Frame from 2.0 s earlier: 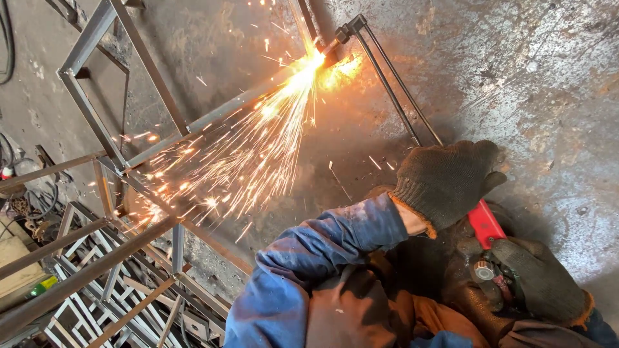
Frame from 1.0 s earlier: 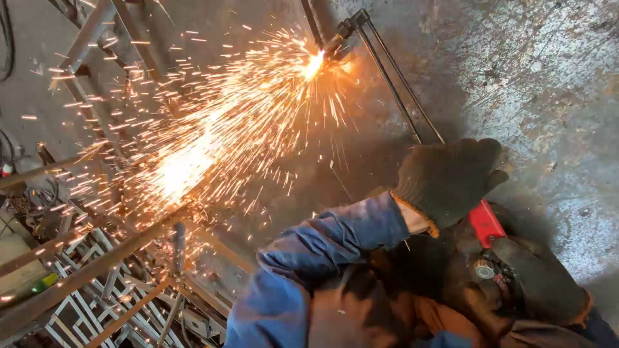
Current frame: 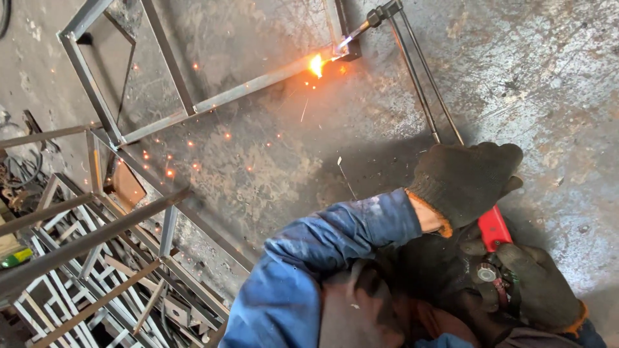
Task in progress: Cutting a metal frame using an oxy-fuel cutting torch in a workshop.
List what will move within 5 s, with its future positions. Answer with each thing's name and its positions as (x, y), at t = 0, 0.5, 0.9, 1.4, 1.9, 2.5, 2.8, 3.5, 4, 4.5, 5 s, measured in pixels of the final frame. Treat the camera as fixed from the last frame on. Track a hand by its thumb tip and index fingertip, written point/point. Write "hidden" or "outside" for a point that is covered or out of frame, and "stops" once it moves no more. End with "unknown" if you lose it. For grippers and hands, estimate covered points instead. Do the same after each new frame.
left hand: (522, 184)/(503, 168) (515, 186)/(497, 167) (514, 185)/(496, 168) (514, 180)/(495, 170) (516, 183)/(492, 171) (516, 184)/(495, 171) (516, 185)/(494, 173) stops
right hand: (501, 249)/(474, 251) (492, 261)/(483, 256) (499, 243)/(471, 250) (496, 242)/(475, 247) (495, 239)/(474, 248) (494, 242)/(468, 250) (493, 248)/(474, 253) (494, 241)/(468, 249) (496, 247)/(473, 250) (494, 248)/(471, 253) (493, 243)/(468, 252)

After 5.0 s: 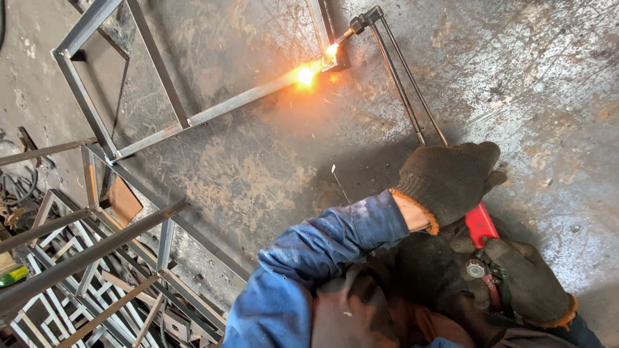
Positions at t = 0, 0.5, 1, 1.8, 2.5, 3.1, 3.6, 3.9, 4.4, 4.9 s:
right hand: (487, 240)/(463, 250) (485, 241)/(461, 246) (489, 248)/(467, 250) (489, 244)/(466, 248) (497, 250)/(481, 262) (498, 253)/(481, 262) (498, 254)/(477, 262) (497, 254)/(475, 263) (503, 255)/(488, 267) (501, 253)/(480, 264)

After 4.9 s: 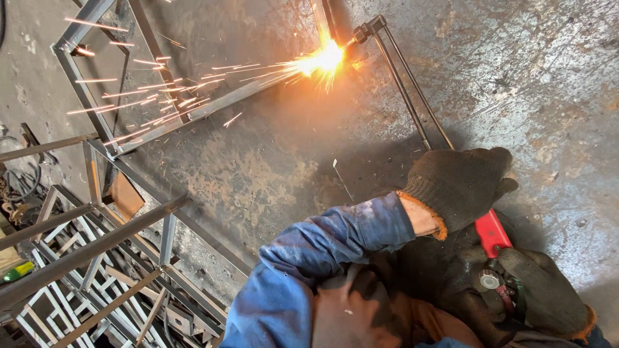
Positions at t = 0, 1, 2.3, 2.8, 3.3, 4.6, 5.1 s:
red-handled cutting torch: (485, 216) (485, 214) (486, 214) (487, 215) (488, 214) (534, 200) (584, 195)
left hand: (515, 187)/(494, 173) (514, 186)/(492, 172) (516, 188)/(492, 177) (518, 186)/(494, 176) (516, 186)/(495, 174) (533, 202)/(533, 160) (381, 313)/(387, 290)
right hand: (503, 253)/(482, 263) (506, 256)/(495, 265) (507, 253)/(496, 259) (506, 252)/(495, 270) (509, 252)/(492, 259) (543, 230)/(517, 231) unknown

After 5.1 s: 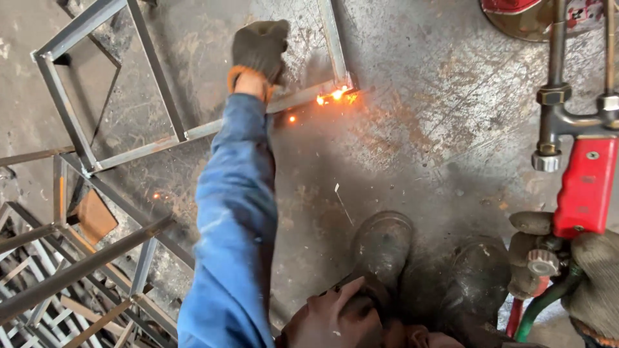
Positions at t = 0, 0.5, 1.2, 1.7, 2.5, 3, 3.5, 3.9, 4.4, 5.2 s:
red-handled cutting torch: (540, 203) (592, 194) (505, 191) (483, 195) (463, 198) (462, 199) (459, 199) stops
rectangular steel frame with crossbar: (181, 58) (196, 78) (199, 113) (190, 112) stops
left hand: (367, 317)/(372, 295) (384, 325)/(372, 290) (335, 158)/(326, 155) (513, 190)/(498, 133) (491, 162)/(478, 155) (490, 162)/(476, 150) (484, 162)/(471, 152) (481, 162)/(470, 152) (480, 164)/(467, 154) (478, 166)/(466, 158)

